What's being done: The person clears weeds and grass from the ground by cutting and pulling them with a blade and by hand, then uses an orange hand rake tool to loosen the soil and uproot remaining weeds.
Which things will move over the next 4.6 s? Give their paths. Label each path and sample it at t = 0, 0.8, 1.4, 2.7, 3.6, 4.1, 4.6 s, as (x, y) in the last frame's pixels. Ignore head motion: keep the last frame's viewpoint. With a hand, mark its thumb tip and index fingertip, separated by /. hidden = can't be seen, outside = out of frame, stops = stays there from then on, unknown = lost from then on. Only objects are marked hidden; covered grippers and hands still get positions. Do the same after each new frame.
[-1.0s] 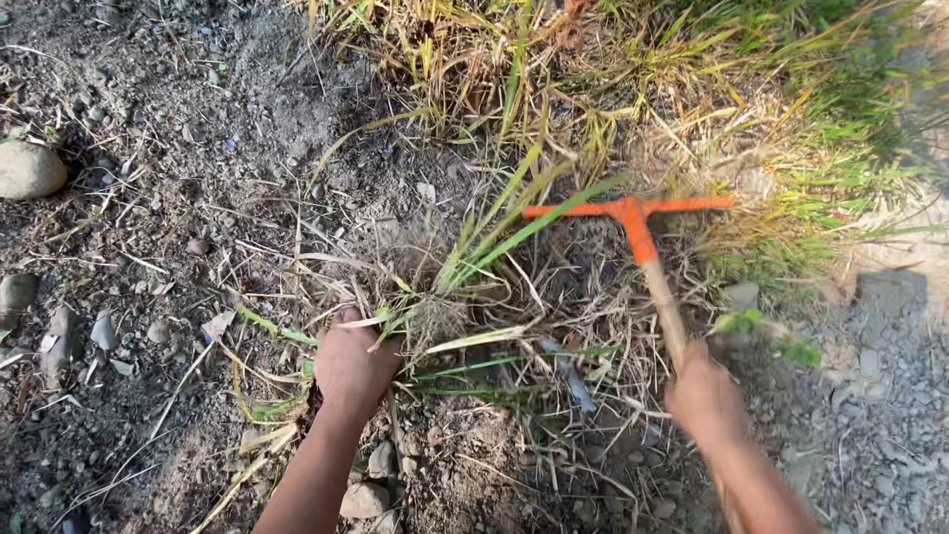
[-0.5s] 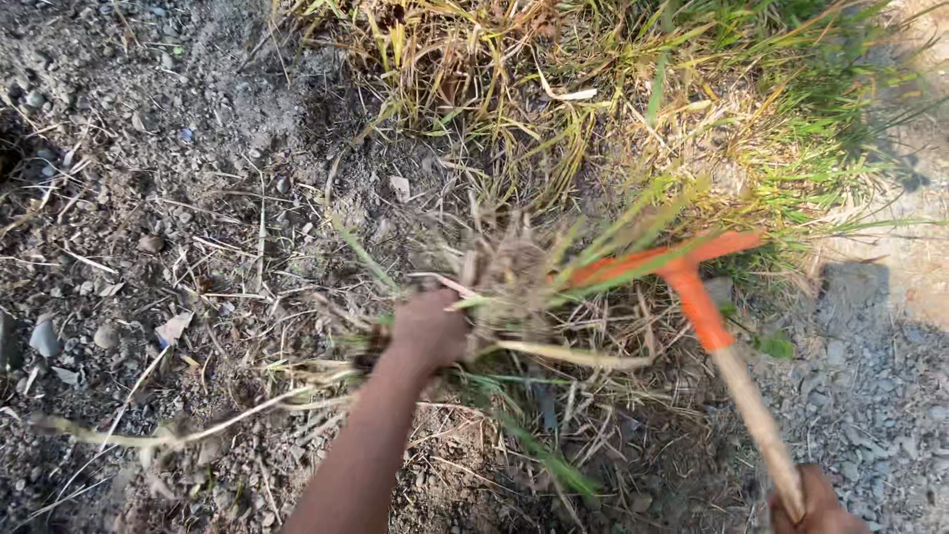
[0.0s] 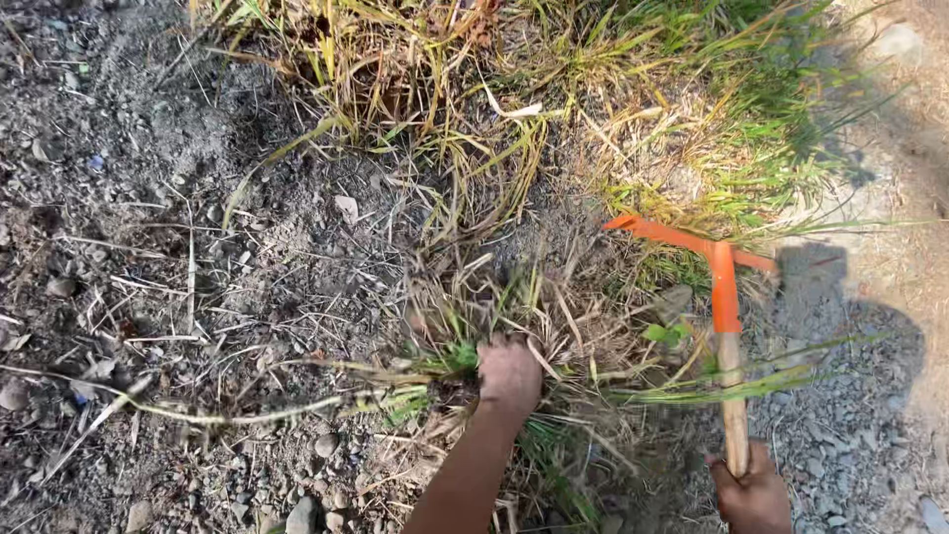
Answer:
orange hand rake with wooden handle: (728, 341) (538, 281) (473, 150) (509, 234) (509, 234) (509, 234) hidden
bunch of pulled weeds and grass: (497, 356) (102, 413) (200, 405) outside outside outside outside
left hand: (518, 383)/(512, 355) (69, 479)/(52, 508) (170, 453)/(150, 473) outside outside outside outside
right hand: (712, 455)/(729, 455) (589, 395)/(595, 378) (530, 285)/(544, 264) (408, 464)/(386, 425) (211, 313)/(256, 253) unknown

